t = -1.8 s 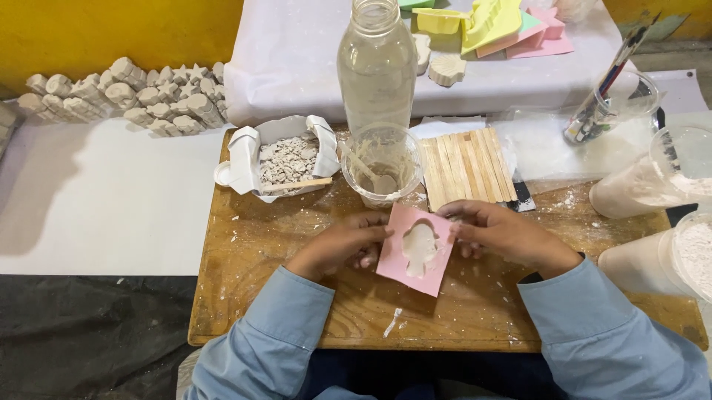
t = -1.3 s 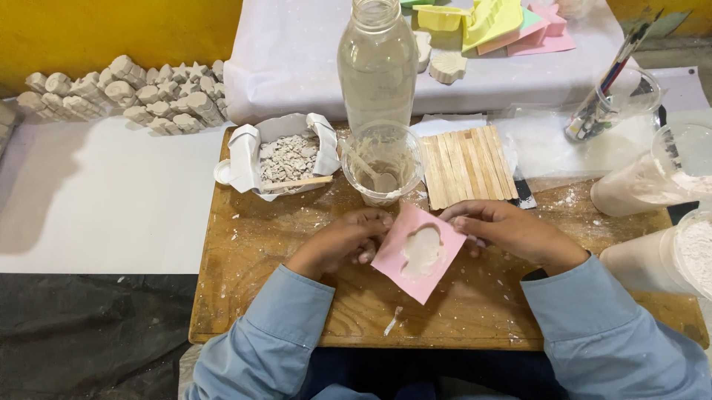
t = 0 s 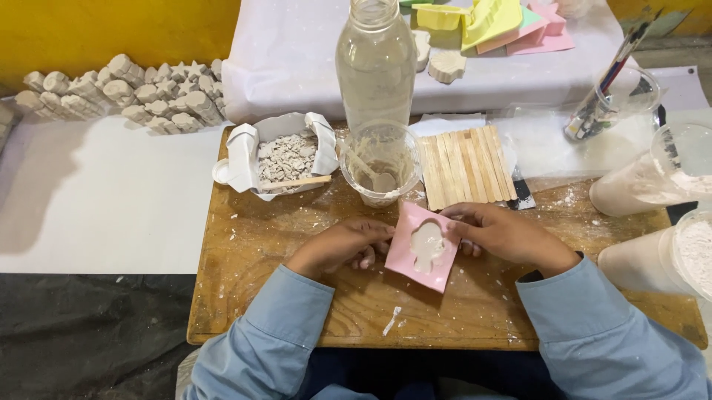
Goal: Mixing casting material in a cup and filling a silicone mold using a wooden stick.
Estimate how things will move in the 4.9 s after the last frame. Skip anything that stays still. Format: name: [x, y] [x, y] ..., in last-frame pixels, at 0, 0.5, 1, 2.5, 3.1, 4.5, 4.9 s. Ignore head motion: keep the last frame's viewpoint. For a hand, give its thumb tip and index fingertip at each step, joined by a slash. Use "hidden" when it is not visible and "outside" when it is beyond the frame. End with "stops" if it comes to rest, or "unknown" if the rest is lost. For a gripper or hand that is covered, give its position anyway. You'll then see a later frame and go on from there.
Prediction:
left hand: [388, 229]/[394, 239] [393, 232]/[398, 241] [390, 240]/[389, 243] [391, 249]/[387, 250] [389, 250]/[387, 252] [386, 241]/[384, 246] [384, 242]/[384, 252]
right hand: [452, 225]/[440, 218] [457, 227]/[442, 217] [455, 230]/[440, 217] [455, 244]/[456, 257] [459, 241]/[455, 250] [456, 235]/[455, 246] [449, 237]/[450, 246]

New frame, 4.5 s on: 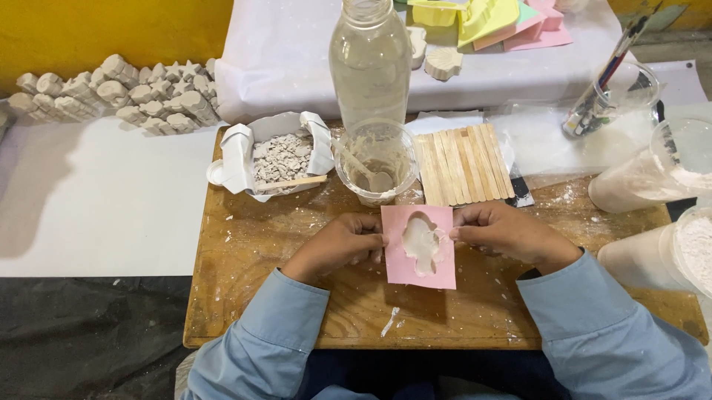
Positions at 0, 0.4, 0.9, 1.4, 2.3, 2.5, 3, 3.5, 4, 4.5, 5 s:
wooden popsicle-stick board: [464, 166] [464, 166] [464, 166] [464, 166] [467, 153] [467, 149] [476, 141] [514, 108] [511, 110] stops
clear plastic mixing cup with stirrer: [376, 163] [376, 163] [376, 163] [376, 163] [382, 160] [362, 174] [237, 209] [242, 206] stops
clear water bottle: [370, 64] [370, 64] [370, 64] [370, 64] [370, 64] [370, 64] [370, 64] [370, 64] [370, 64] [375, 61] [349, 67]
left hand: [385, 241]/[383, 246] [383, 242]/[383, 252] [383, 245]/[383, 255] [382, 236]/[377, 245] [413, 196]/[343, 147] [399, 205]/[343, 157] [276, 229]/[198, 218] [289, 276]/[207, 322] [423, 122]/[326, 77] [414, 99]/[334, 58] [384, 99]/[307, 66]
right hand: [456, 235]/[454, 246] [449, 237]/[450, 246] [451, 238]/[450, 245] [486, 182]/[498, 177] [500, 162]/[508, 160] [507, 158]/[511, 156] [516, 155]/[520, 149] [550, 138]/[551, 120] [542, 135]/[544, 136] [538, 131]/[541, 131] [537, 133]/[540, 130]

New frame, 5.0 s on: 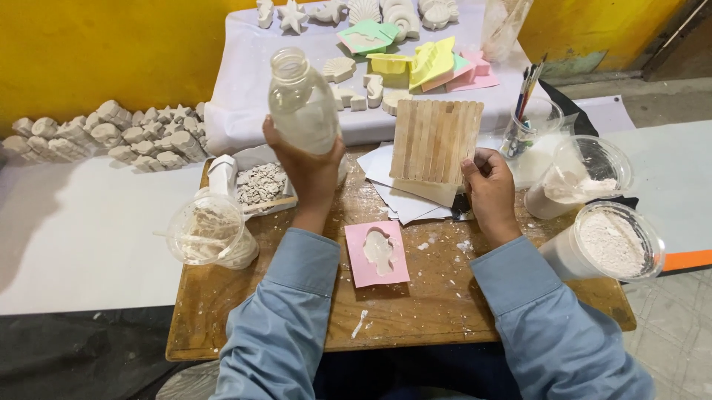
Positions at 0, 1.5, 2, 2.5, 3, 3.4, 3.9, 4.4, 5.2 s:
wooden popsicle-stick board: [436, 142] [397, 302] [383, 333] [379, 350] [406, 188] [393, 321] [381, 330] [370, 283] [388, 204]
left hand: [336, 136]/[266, 111] [351, 231]/[353, 232] [353, 232]/[354, 231] [351, 219]/[353, 220] [353, 226]/[352, 227] stops
right hand: [465, 161]/[467, 158] [441, 262]/[441, 262] [412, 302]/[427, 289] [434, 336]/[441, 314] [437, 223]/[449, 225] [436, 278]/[433, 274] [421, 317]/[421, 302] [417, 278]/[418, 265] [425, 253]/[432, 244]

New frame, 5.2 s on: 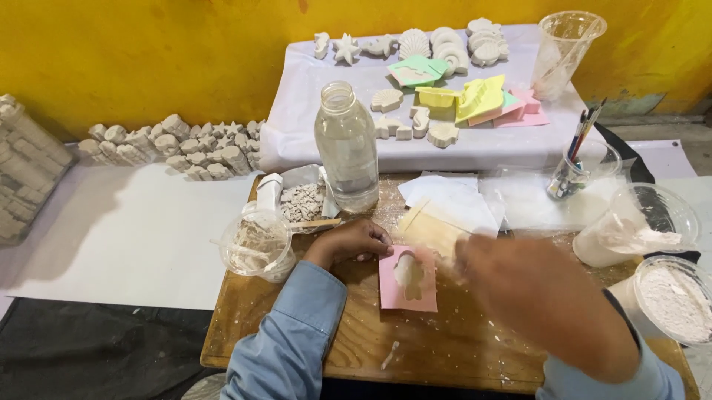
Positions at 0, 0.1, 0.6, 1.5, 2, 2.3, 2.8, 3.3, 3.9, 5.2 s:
wooden popsicle-stick board: [432, 237] [423, 356] [420, 369] [421, 354] [419, 353] [427, 362] [417, 326] [422, 296] [426, 354] [415, 326]
right hand: [466, 291]/[474, 282] [468, 325]/[464, 316] [463, 344]/[465, 336] [462, 321]/[463, 313] [460, 324]/[463, 317] [467, 334]/[463, 328] [461, 319]/[464, 308] [465, 301]/[475, 291] [458, 320]/[463, 314] [456, 319]/[463, 307]

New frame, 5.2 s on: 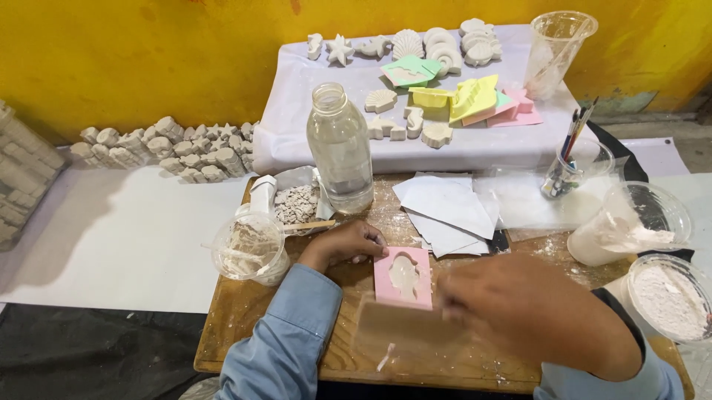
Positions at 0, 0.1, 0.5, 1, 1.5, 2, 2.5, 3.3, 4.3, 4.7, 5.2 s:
wooden popsicle-stick board: [409, 327] [413, 319] [410, 260] [432, 213] [418, 214] [413, 271] [420, 252] [436, 221] [418, 353] [424, 236] [430, 241]
left hand: [384, 256]/[383, 256] [384, 254]/[383, 255] [374, 253]/[375, 255] [385, 254]/[384, 257] [381, 223]/[384, 218] [396, 247]/[401, 237] [384, 249]/[376, 254] [386, 248]/[375, 257] [383, 251]/[368, 256] [383, 251]/[376, 259] [383, 252]/[366, 256]
right hand: [450, 319]/[457, 307] [456, 288]/[463, 284] [448, 295]/[464, 287] [470, 248]/[478, 247] [466, 221]/[472, 217] [461, 281]/[461, 276] [458, 279]/[469, 276] [458, 262]/[470, 261] [449, 307]/[452, 298] [459, 269]/[461, 268] [456, 252]/[465, 249]

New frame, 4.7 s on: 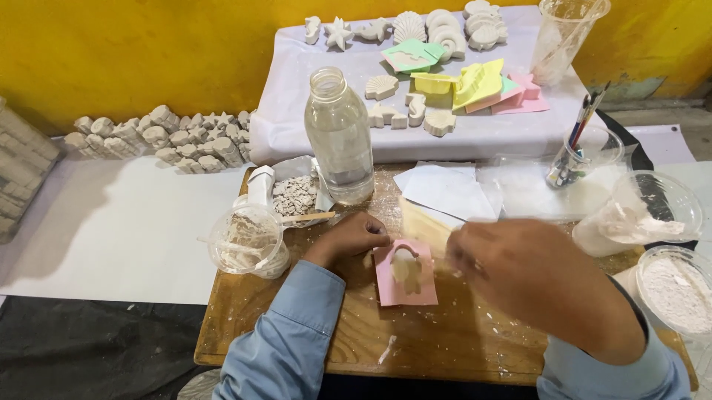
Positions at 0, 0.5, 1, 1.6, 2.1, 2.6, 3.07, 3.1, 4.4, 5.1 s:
wooden popsicle-stick board: [428, 228] [434, 234] [424, 306] [439, 246] [427, 273] [424, 341] [411, 261] [408, 304] [423, 251] [411, 306]
right hand: [464, 262]/[466, 261] [461, 244]/[470, 242] [461, 284]/[468, 276] [458, 251]/[471, 248] [464, 258]/[476, 259] [455, 304]/[458, 283] [452, 292]/[459, 279] [451, 309]/[452, 292] [462, 254]/[470, 252] [451, 309]/[465, 304]

